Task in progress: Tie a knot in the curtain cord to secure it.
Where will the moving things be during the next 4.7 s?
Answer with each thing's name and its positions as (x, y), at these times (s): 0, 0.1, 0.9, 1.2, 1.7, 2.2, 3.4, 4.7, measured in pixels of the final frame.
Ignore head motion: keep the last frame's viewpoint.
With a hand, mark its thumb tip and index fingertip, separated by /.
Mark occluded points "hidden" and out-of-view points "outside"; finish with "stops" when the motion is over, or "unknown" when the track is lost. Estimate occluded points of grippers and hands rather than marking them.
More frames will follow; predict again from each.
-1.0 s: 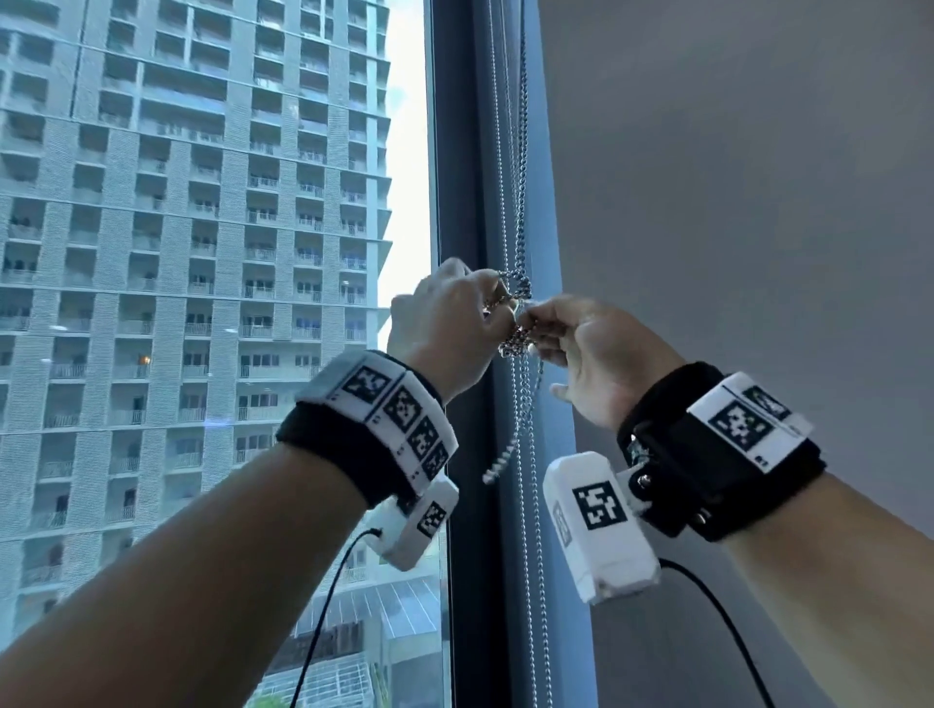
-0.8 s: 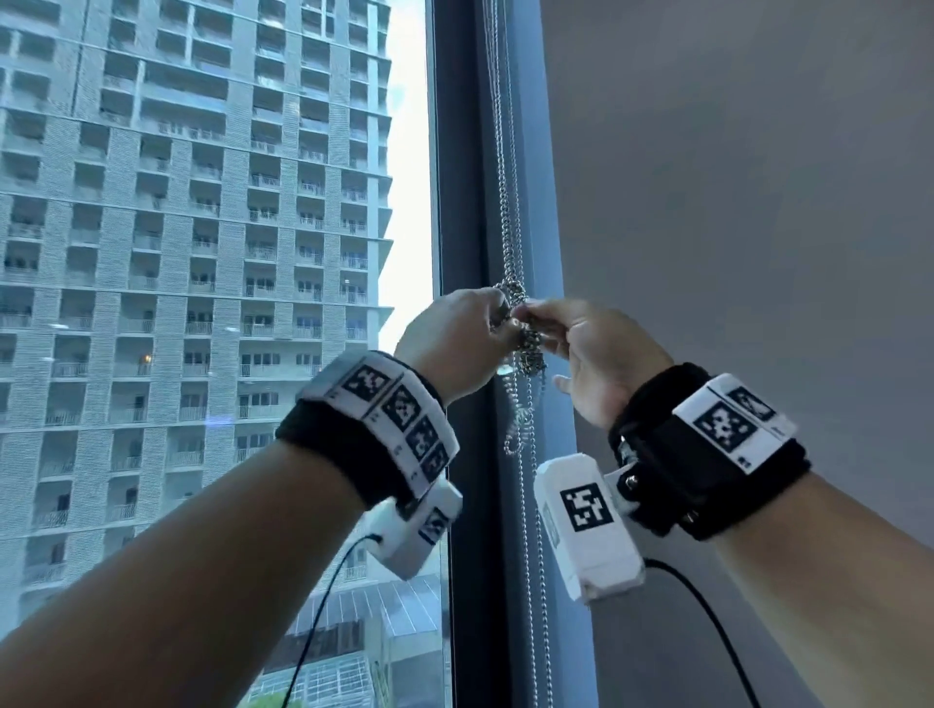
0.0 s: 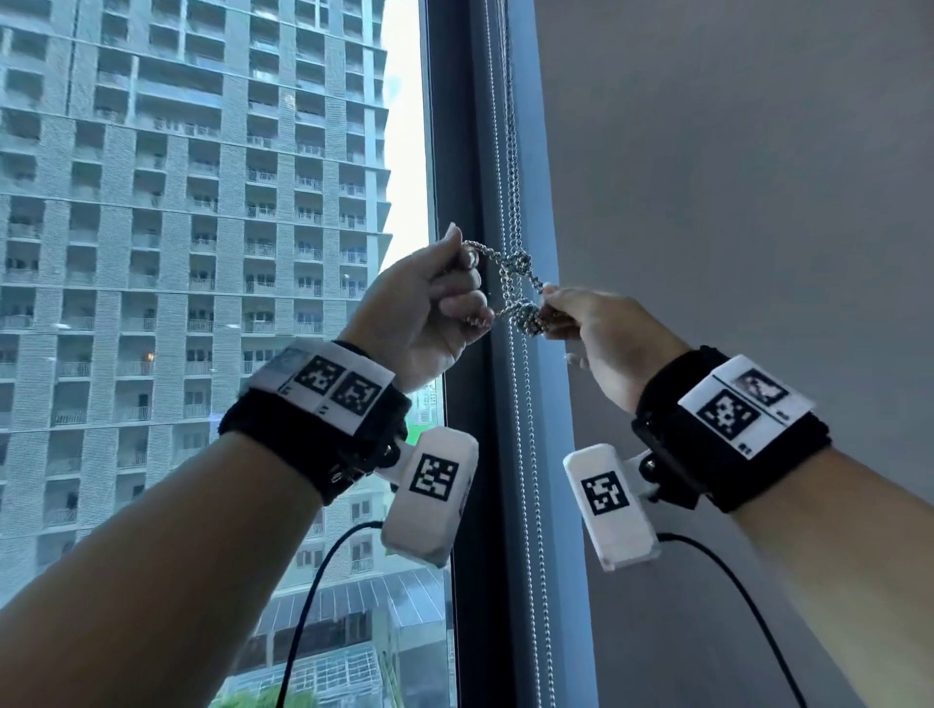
metal beaded curtain cord: (518, 292) (510, 303) (523, 317) (514, 296) (511, 290) (557, 290) (520, 353) (584, 356)
left hand: (462, 227)/(470, 262) (468, 244)/(475, 277) (504, 284)/(503, 301) (486, 222)/(506, 243) (471, 228)/(485, 238) (484, 289)/(496, 303) (535, 444)/(544, 481) (591, 460)/(610, 474)
right hand: (540, 288)/(534, 306) (529, 291)/(525, 315) (531, 285)/(533, 310) (517, 308)/(525, 313) (500, 325)/(522, 317) (582, 316)/(572, 286) (485, 336)/(489, 346) (552, 340)/(558, 352)

